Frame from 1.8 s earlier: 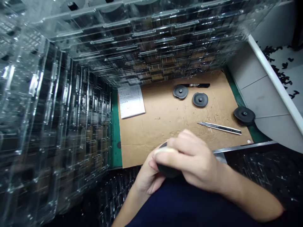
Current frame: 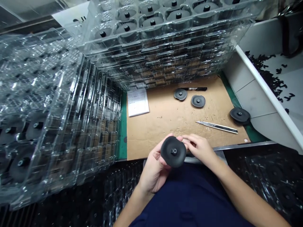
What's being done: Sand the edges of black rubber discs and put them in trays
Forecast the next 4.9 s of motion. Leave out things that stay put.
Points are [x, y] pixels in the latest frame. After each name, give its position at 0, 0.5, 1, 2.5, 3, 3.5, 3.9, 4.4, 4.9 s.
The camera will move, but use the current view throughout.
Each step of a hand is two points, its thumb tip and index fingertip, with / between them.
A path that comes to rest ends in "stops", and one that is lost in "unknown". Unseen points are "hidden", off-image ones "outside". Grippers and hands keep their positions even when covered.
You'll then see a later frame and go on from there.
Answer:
black rubber disc: [173, 152] [169, 144] [168, 137] [152, 147] [155, 147] [166, 146] [172, 147] [170, 157] [169, 154]
cream sanding block: [171, 140] [171, 156] [177, 135] [140, 137] [149, 145] [161, 155] [181, 142] [183, 133] [189, 139]
left hand: [168, 159]/[172, 136] [173, 148]/[170, 130] [166, 144]/[167, 124] [144, 145]/[153, 138] [146, 150]/[156, 134] [168, 149]/[166, 134] [166, 154]/[168, 132] [164, 158]/[174, 139] [158, 155]/[172, 139]
right hand: [186, 139]/[181, 137] [174, 154]/[162, 149] [185, 141]/[175, 135] [156, 134]/[144, 134] [178, 147]/[174, 144] [164, 159]/[155, 153] [189, 149]/[178, 142] [188, 135]/[181, 128] [189, 139]/[185, 134]

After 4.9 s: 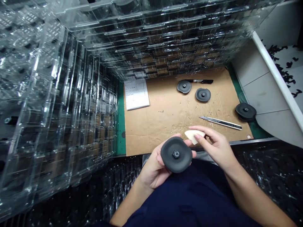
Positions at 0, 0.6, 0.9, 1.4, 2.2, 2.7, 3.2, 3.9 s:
black rubber disc: [176, 154] [176, 154] [170, 148] [171, 144] [171, 143] [167, 139] [166, 139] [169, 144]
cream sanding block: [194, 136] [199, 135] [183, 146] [178, 144] [164, 148] [176, 147] [189, 134] [190, 136]
left hand: [165, 156]/[178, 136] [168, 156]/[178, 136] [166, 153]/[168, 132] [169, 155]/[170, 131] [168, 148]/[169, 131] [164, 149]/[162, 125] [157, 148]/[162, 126] [156, 155]/[169, 127]
right hand: [195, 136]/[190, 130] [202, 138]/[196, 128] [189, 148]/[174, 146] [189, 147]/[179, 142] [182, 157]/[171, 145] [185, 155]/[173, 149] [188, 132]/[183, 127] [190, 134]/[184, 130]

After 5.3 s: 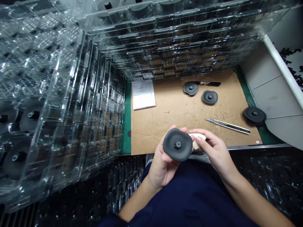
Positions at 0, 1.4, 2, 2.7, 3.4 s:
black rubber disc: [178, 145] [180, 159] [178, 152] [173, 151] [171, 151]
cream sanding block: [197, 140] [172, 147] [187, 131] [197, 121] [181, 132]
left hand: [168, 157]/[174, 129] [172, 165]/[185, 137] [163, 156]/[181, 134] [164, 157]/[173, 135] [153, 146]/[177, 137]
right hand: [197, 138]/[191, 133] [183, 152]/[169, 150] [191, 146]/[186, 144] [198, 123]/[191, 118] [190, 132]/[184, 127]

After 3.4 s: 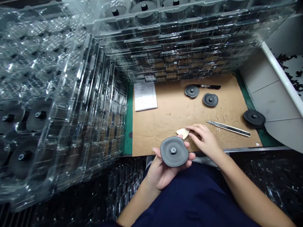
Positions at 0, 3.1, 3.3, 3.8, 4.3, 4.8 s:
black rubber disc: hidden outside outside [203, 118] [180, 106] [160, 121]
cream sanding block: [183, 133] hidden [184, 128] [184, 128] [184, 128] [181, 127]
left hand: [156, 146]/[180, 138] outside outside [202, 125]/[213, 99] [180, 111]/[174, 103] [156, 124]/[154, 117]
right hand: [191, 134]/[185, 129] [205, 125]/[197, 123] [208, 125]/[198, 124] [208, 108]/[202, 119] [191, 112]/[184, 121] [183, 130]/[179, 124]

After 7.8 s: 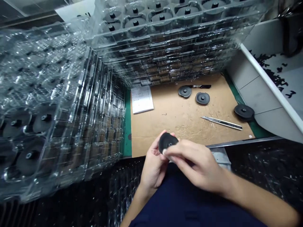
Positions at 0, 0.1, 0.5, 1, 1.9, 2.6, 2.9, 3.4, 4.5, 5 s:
black rubber disc: [169, 144] [170, 142] [183, 146] [179, 141] [173, 134] [171, 137] [175, 128] [176, 141] [180, 146] [178, 143]
cream sanding block: [168, 155] [176, 153] [192, 139] [175, 127] [174, 134] [172, 146] [174, 132] [183, 116] [173, 129] [169, 124]
left hand: [171, 149]/[168, 132] [173, 150]/[168, 132] [181, 156]/[177, 133] unknown
right hand: [173, 148]/[163, 146] [174, 150]/[165, 150] [194, 146]/[184, 144] [184, 133]/[174, 131] [183, 138]/[174, 128] [182, 149]/[171, 142] [186, 135]/[171, 136] [185, 119]/[177, 117] [178, 139]/[165, 137] [178, 134]/[166, 131]

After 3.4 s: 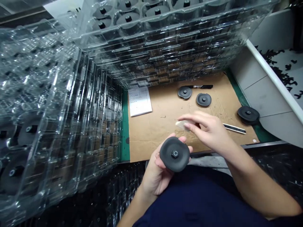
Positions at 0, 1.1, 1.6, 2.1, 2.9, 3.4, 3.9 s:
black rubber disc: [175, 154] [180, 159] [177, 154] [171, 155] [175, 156] stops
cream sanding block: [183, 125] [171, 143] [167, 138] [154, 152] [191, 137] [182, 137] [168, 138]
left hand: [162, 158]/[175, 137] [176, 161]/[178, 150] [179, 159]/[175, 142] [178, 156]/[174, 140] [159, 158]/[175, 139] unknown
right hand: [186, 127]/[176, 125] [177, 154]/[163, 151] [177, 149]/[163, 145] [174, 149]/[160, 144] [194, 137]/[188, 132] [176, 156]/[163, 155] [181, 143]/[168, 145]

